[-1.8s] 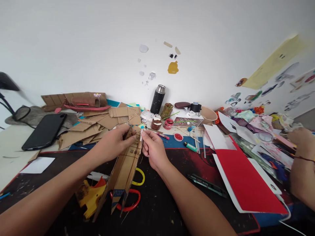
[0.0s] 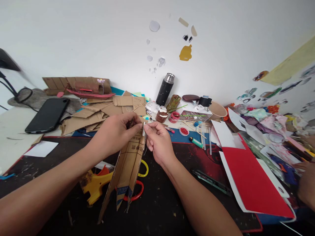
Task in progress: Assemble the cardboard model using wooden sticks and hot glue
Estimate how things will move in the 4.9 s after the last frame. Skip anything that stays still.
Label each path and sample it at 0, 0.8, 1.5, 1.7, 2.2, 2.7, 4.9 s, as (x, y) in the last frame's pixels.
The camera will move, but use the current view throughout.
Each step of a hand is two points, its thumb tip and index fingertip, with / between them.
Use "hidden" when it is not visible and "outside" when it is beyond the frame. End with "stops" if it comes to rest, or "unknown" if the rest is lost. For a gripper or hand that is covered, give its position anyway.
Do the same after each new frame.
folded cardboard model: (127, 164) (127, 164) (127, 164) (127, 164) (125, 165) (125, 165) (81, 117)
left hand: (143, 124)/(139, 129) (141, 125)/(138, 130) (142, 124)/(141, 126) (143, 124)/(141, 126) (143, 125)/(141, 128) (144, 123)/(142, 128) (91, 91)/(93, 87)
right hand: (144, 124)/(147, 129) (144, 125)/(148, 129) (144, 125)/(147, 129) (144, 125)/(147, 129) (143, 125)/(147, 130) (143, 125)/(147, 129) (99, 179)/(104, 165)

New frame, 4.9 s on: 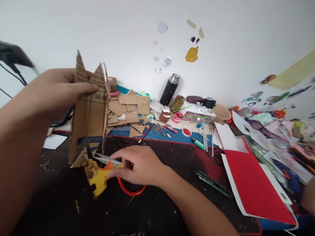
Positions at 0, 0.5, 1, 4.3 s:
folded cardboard model: (90, 113) (100, 120) (97, 107) (105, 150)
yellow hot glue gun: (99, 178) (97, 177) (99, 170) (152, 127)
left hand: (101, 88)/(102, 85) (113, 97)/(116, 95) (100, 82)/(103, 79) (130, 131)/(123, 117)
right hand: (105, 172)/(110, 160) (104, 184)/(104, 167) (103, 178)/(105, 165) (149, 122)/(140, 130)

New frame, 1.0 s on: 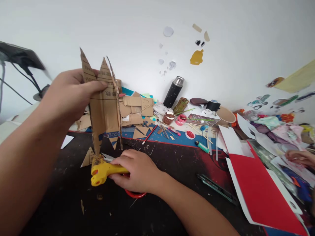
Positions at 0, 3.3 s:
folded cardboard model: (104, 108) (110, 150)
yellow hot glue gun: (104, 170) (157, 129)
left hand: (108, 85)/(110, 81) (135, 133)/(128, 118)
right hand: (107, 178)/(110, 165) (154, 124)/(144, 132)

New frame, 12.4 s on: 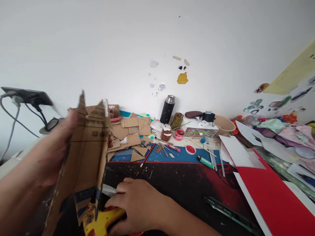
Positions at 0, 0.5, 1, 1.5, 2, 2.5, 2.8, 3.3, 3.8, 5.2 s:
folded cardboard model: hidden (113, 182) (128, 193) (124, 196) (123, 202) (120, 205) stops
yellow hot glue gun: (100, 221) (94, 230) stops
right hand: outside/(105, 207) (135, 154)/(135, 162) (143, 148)/(145, 154) (138, 154)/(139, 155) (141, 152)/(142, 156) (139, 154)/(144, 159) stops

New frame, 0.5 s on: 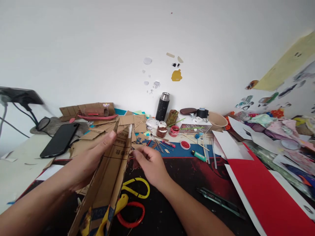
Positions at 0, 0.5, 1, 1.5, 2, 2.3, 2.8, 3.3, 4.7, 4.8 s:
folded cardboard model: (108, 177) (123, 187) (120, 190) (119, 196) (116, 198) stops
left hand: (122, 134)/(130, 138) (134, 152)/(133, 148) (132, 147)/(129, 148) (132, 150)/(129, 154) (133, 149)/(129, 155) (132, 150)/(129, 156) stops
right hand: (130, 151)/(130, 158) (137, 145)/(140, 150) (132, 151)/(135, 152) (135, 148)/(137, 152) (134, 150)/(139, 155) stops

